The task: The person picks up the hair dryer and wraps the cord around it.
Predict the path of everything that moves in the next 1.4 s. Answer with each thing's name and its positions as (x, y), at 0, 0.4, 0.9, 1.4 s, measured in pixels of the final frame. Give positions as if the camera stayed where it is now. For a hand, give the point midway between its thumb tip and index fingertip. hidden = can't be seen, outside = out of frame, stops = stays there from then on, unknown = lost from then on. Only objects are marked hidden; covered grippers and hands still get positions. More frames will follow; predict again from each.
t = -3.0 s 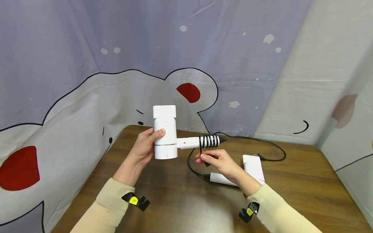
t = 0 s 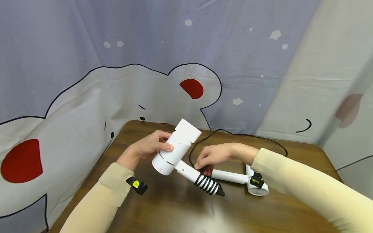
white hair dryer with black cord: (177, 160) (180, 161) (180, 160) (184, 155)
left hand: (177, 147) (181, 149) (182, 147) (187, 140)

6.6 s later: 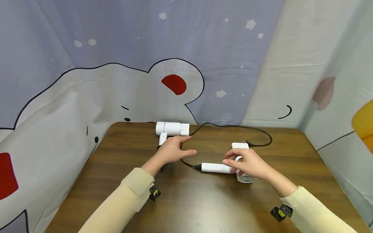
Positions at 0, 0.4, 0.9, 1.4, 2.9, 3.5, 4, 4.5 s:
white hair dryer with black cord: (234, 168) (234, 168) (234, 168) (239, 167) (241, 143) (236, 125) stops
left hand: (194, 144) (209, 152) (222, 163) (221, 167) (220, 153) (223, 144) (224, 142) (226, 145)
right hand: (223, 160) (231, 181) (234, 191) (233, 193) (235, 189) (235, 148) (229, 136) (230, 134)

